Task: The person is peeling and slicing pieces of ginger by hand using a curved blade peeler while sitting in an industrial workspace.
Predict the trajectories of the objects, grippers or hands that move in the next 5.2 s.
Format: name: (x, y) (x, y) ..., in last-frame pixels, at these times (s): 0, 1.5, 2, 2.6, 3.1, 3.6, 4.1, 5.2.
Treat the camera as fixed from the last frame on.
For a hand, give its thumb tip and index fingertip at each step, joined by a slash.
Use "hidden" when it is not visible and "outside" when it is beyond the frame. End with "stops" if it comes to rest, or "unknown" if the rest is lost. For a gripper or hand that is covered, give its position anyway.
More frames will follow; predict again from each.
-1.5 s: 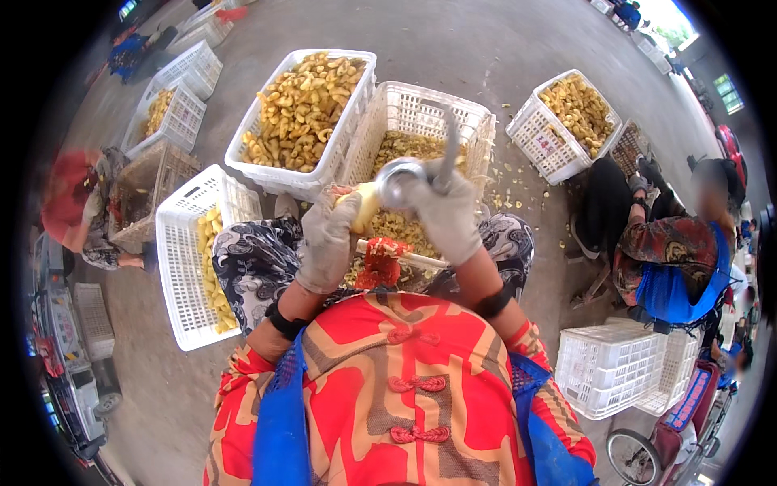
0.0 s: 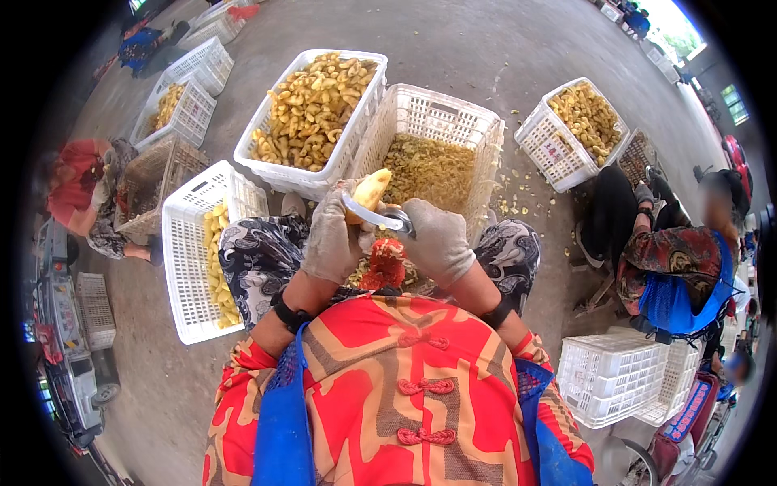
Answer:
curved knife with round metal peeler: (391, 224) (405, 208) (453, 196) (439, 186) (479, 189) (438, 205) (428, 202) (445, 203)
peeled yellow ginger piece: (368, 194) (350, 199) (367, 205) (379, 220) (372, 216) (368, 221) (366, 221) (373, 217)
left hand: (345, 183)/(372, 184) (326, 188)/(352, 183) (345, 190)/(371, 188) (374, 214)/(380, 203) (359, 208)/(375, 200) (354, 197)/(379, 214) (354, 201)/(376, 213) (358, 199)/(373, 211)
right hand: (402, 224)/(407, 219) (404, 211)/(415, 207) (420, 199)/(423, 195) (422, 178)/(428, 177) (452, 182)/(454, 177) (402, 204)/(407, 201) (410, 203)/(412, 195) (410, 207)/(421, 206)

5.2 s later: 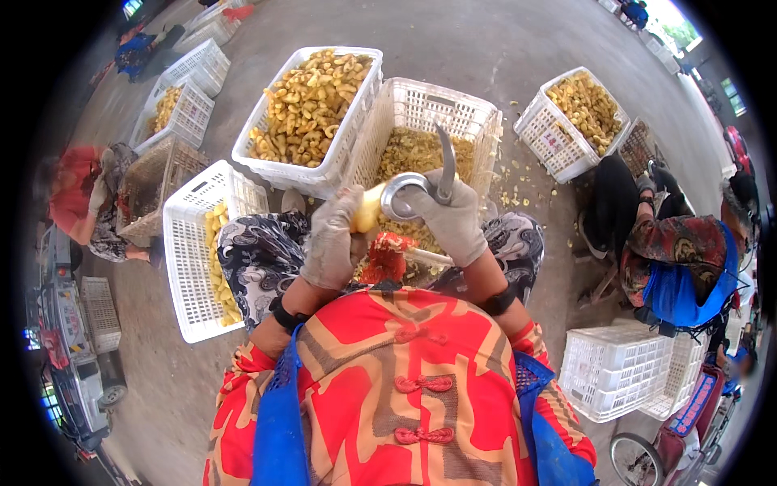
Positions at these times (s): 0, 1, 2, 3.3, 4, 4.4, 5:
curved knife with round metal peeler: (441, 193) (506, 183) (408, 214) (439, 194) (454, 191) (469, 199) (462, 186)
peeled yellow ginger piece: (368, 209) (356, 204) (373, 224) (374, 225) (386, 215) (386, 220) (380, 236)
left hand: (352, 191)/(368, 203) (344, 191)/(370, 204) (359, 218)/(378, 203) (362, 202)/(386, 213) (382, 234)/(391, 208) (388, 229)/(396, 198) (381, 246)/(390, 215)
right hand: (406, 198)/(416, 196) (471, 174)/(474, 170) (409, 221)/(420, 214) (420, 202)/(424, 196) (423, 190)/(417, 194) (434, 198)/(432, 195) (439, 185)/(440, 181)

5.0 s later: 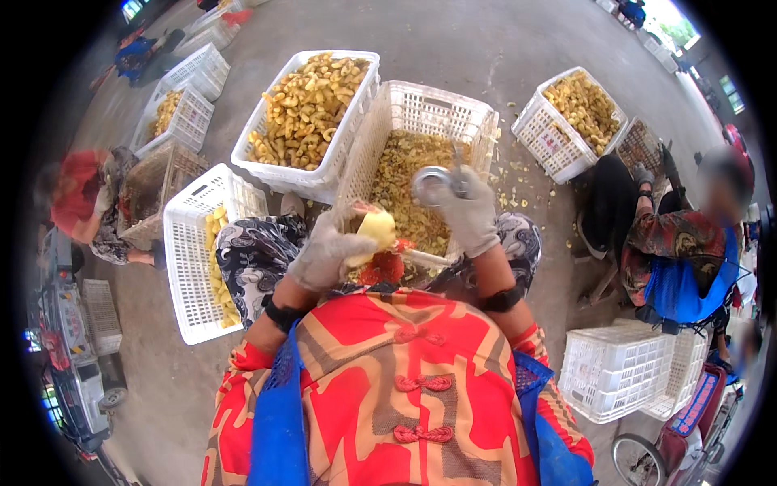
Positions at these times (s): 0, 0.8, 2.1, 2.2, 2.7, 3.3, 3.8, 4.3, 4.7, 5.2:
curved knife with round metal peeler: (455, 183) (454, 197) (446, 200) (432, 203) (504, 176) (442, 193) (447, 182) (454, 195) (422, 203) (376, 221)
peeled yellow ginger piece: (373, 234) (365, 226) (362, 216) (360, 224) (362, 221) (368, 219) (363, 221) (365, 222) (356, 218) (358, 214)
left hand: (373, 244)/(383, 213) (360, 215)/(385, 201) (345, 192)/(377, 210) (352, 193)/(378, 211) (346, 203)/(370, 216) (351, 192)/(383, 219) (340, 195)/(387, 223) (340, 194)/(380, 220) (338, 194)/(368, 209) (352, 199)/(374, 207)
right hand: (432, 184)/(433, 179) (410, 203)/(410, 197) (406, 205)/(411, 201) (398, 205)/(406, 200) (467, 168)/(464, 164) (405, 194)/(408, 189) (421, 189)/(423, 188) (416, 195)/(419, 189) (411, 202)/(421, 198) (389, 217)/(397, 211)

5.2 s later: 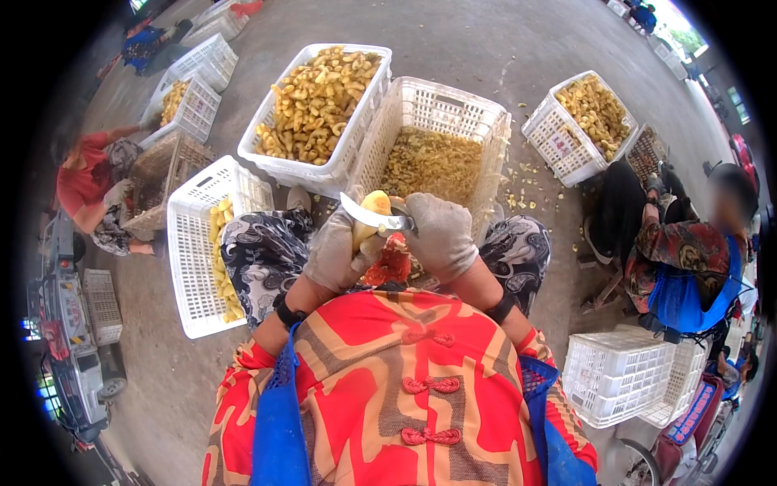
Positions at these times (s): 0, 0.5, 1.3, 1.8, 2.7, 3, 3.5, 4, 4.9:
curved knife with round metal peeler: (388, 222) (463, 196) (477, 196) (488, 182) (461, 183) (420, 208) (398, 211) (457, 182) (450, 181)
left hand: (365, 200)/(388, 208) (355, 197)/(373, 208) (349, 189)/(389, 210) (347, 196)/(389, 225) (375, 215)/(383, 218) (338, 193)/(373, 202) (361, 214)/(370, 225) (388, 239)/(394, 217) (292, 126)/(285, 129)
right hand: (402, 219)/(410, 213) (424, 197)/(431, 198) (439, 191)/(440, 188) (458, 176)/(461, 175) (432, 180)/(434, 181) (418, 210)/(425, 199) (412, 203)/(419, 196) (427, 184)/(426, 187) (425, 184)/(428, 185)

